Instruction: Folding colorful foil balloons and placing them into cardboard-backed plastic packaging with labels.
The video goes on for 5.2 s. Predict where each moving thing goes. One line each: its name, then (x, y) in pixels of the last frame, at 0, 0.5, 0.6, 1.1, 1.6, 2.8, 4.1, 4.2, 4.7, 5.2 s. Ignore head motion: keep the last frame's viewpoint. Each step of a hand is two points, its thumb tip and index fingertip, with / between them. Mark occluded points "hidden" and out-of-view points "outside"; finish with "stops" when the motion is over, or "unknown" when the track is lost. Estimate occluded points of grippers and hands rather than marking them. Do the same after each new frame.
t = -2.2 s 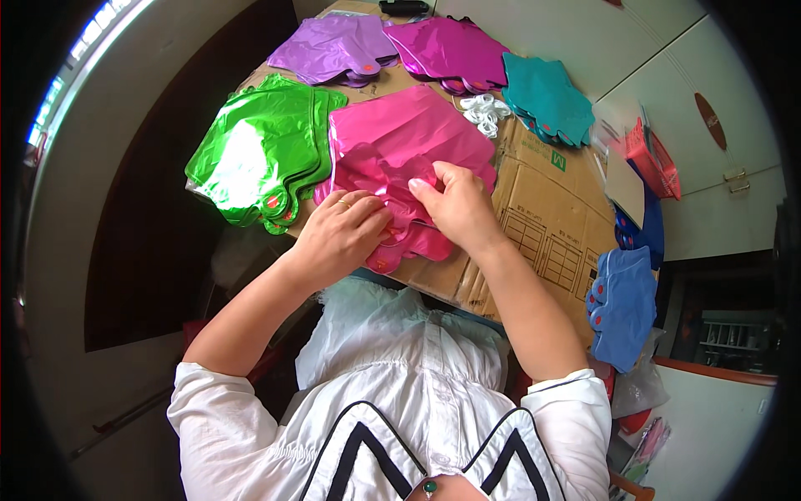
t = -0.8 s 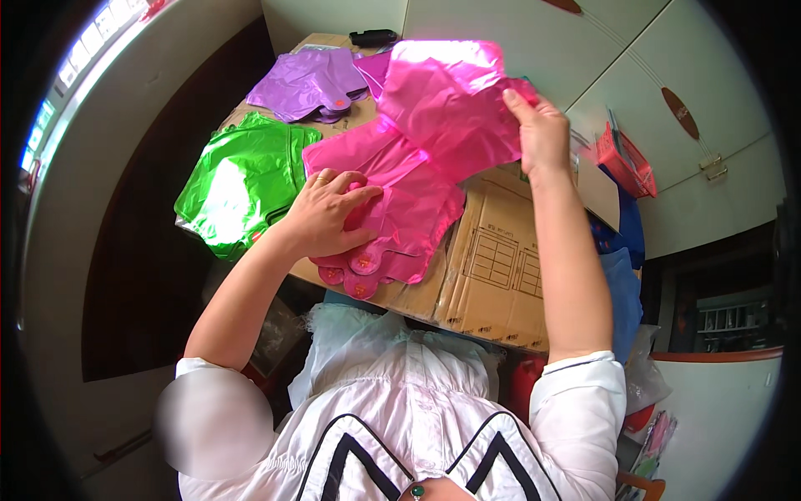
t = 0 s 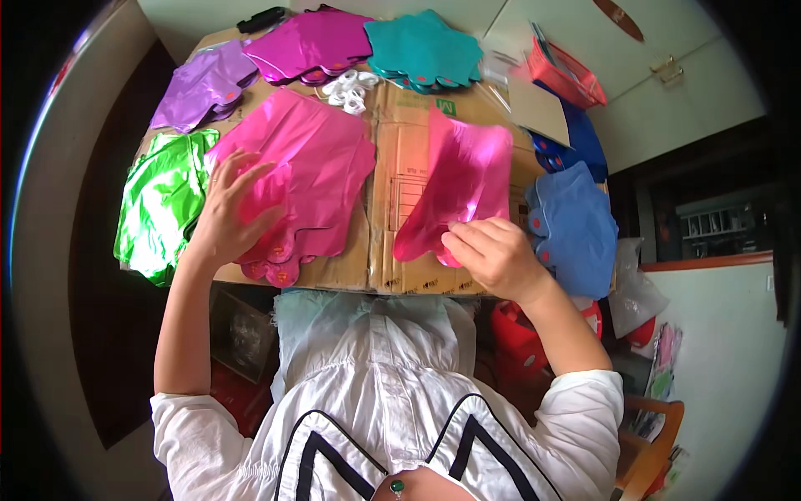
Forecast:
pink foil balloon: (461, 182) (443, 184) (442, 187) (426, 190) stops
green foil balloon: (160, 200) (160, 200) (160, 200) (160, 200) (160, 200) (152, 195) (193, 57) (200, 72) (201, 80) (205, 71)
lavender foil balloon: (203, 83) (203, 83) (203, 83) (203, 83) (203, 83) (203, 83) (203, 83) (203, 83) (203, 83) (173, 110)
left hand: (274, 212)/(275, 166) (401, 277)/(410, 248) (402, 276)/(407, 250) (233, 255)/(231, 239) (187, 264)/(189, 247) (176, 220)/(174, 215) (225, 117)/(228, 99) (228, 116)/(233, 97) (222, 106)/(223, 103) (227, 96)/(222, 91)
right hand: (464, 251)/(455, 237) (443, 289)/(451, 249) (453, 265)/(458, 237) (467, 238)/(464, 214) (362, 199)/(344, 177) (188, 219)/(191, 215) (238, 70)/(223, 72) (237, 77)/(228, 78) (241, 88)/(231, 89) (236, 89)/(235, 90)

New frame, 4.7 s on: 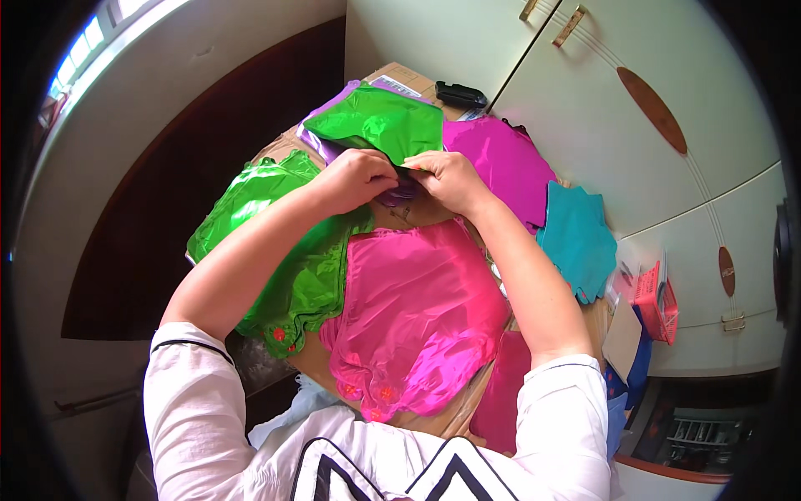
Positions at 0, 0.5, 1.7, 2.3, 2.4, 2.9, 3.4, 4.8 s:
green foil balloon: (379, 123) (390, 118) (552, 128) (528, 163) (529, 163) (531, 161) (526, 147) (608, 234)
lavender foil balloon: (323, 132) (331, 128) (529, 116) (497, 149) (499, 150) (524, 169) (543, 185) (604, 248)
magenta foil balloon: (503, 165) (503, 165) (503, 165) (468, 162) (468, 160) (466, 155) (477, 155) (574, 257)
left hand: (391, 183)/(393, 178) (399, 171)/(397, 159) (480, 230)/(495, 221) (503, 218)/(507, 213) (504, 214)/(508, 209) (511, 208)/(510, 197) (507, 230)/(515, 220) (558, 277)/(564, 275)
right hand: (417, 173)/(407, 165) (414, 174)/(409, 168) (567, 178)/(561, 171) (526, 205)/(522, 199) (528, 204)/(524, 195) (529, 211)/(523, 206) (525, 183)/(523, 174) (600, 267)/(599, 252)

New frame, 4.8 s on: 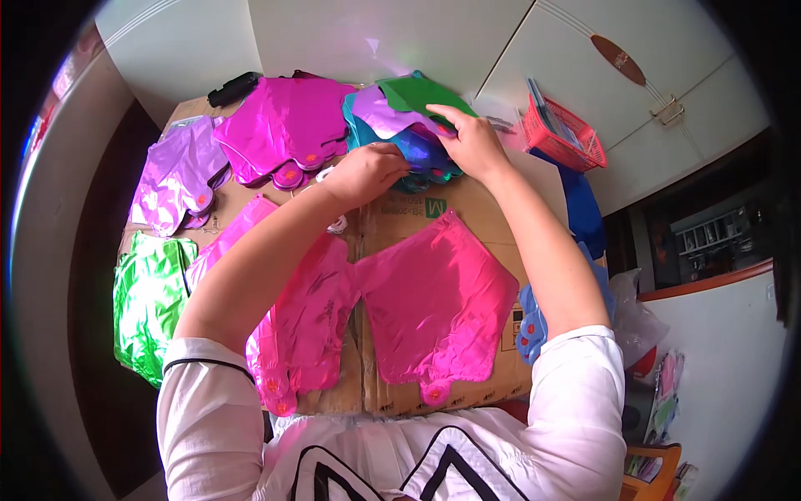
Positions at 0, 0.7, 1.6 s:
green foil balloon: (423, 98) (435, 108) (449, 119)
magenta foil balloon: (419, 144) (413, 142) (404, 111)
left hand: (399, 174)/(406, 168) (415, 166)/(415, 162) (416, 165)/(414, 157)
right hand: (444, 134)/(433, 121) (428, 140)/(421, 126) (436, 158)/(423, 136)

